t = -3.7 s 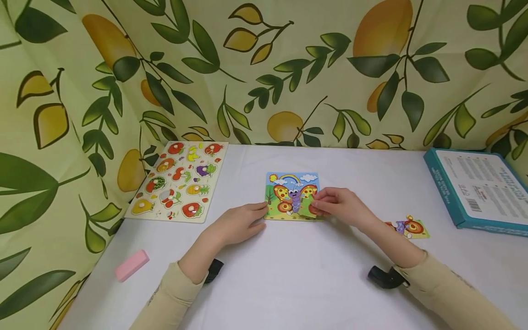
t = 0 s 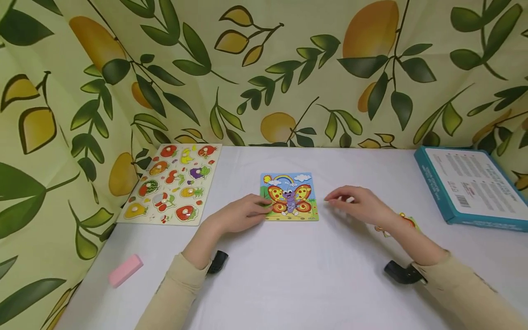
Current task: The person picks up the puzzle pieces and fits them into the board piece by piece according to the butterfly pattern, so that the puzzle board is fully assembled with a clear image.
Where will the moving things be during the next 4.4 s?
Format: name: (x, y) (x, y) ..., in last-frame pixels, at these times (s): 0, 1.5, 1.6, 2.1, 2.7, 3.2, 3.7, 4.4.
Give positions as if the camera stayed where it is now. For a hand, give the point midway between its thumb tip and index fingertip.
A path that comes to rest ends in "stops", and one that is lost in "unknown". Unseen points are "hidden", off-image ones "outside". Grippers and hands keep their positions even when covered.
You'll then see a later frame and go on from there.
purple butterfly body puzzle piece: (383, 230) (371, 211) (356, 205) (288, 202) (287, 205) stops
right hand: (332, 204) (380, 218) (366, 213) (298, 202) (293, 205) (293, 207) stops

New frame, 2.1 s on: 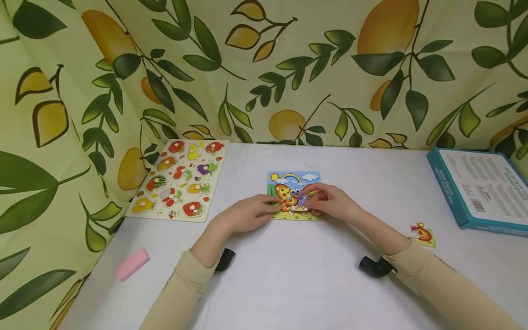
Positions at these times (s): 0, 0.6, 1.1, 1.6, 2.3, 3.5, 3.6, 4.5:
orange wing corner puzzle piece: (423, 235) (423, 235) (423, 235) (423, 235) (423, 235) (401, 226) (377, 217) (317, 206)
right hand: (306, 202) (301, 204) (302, 207) (302, 208) (303, 210) (404, 225) (382, 216) (321, 205)

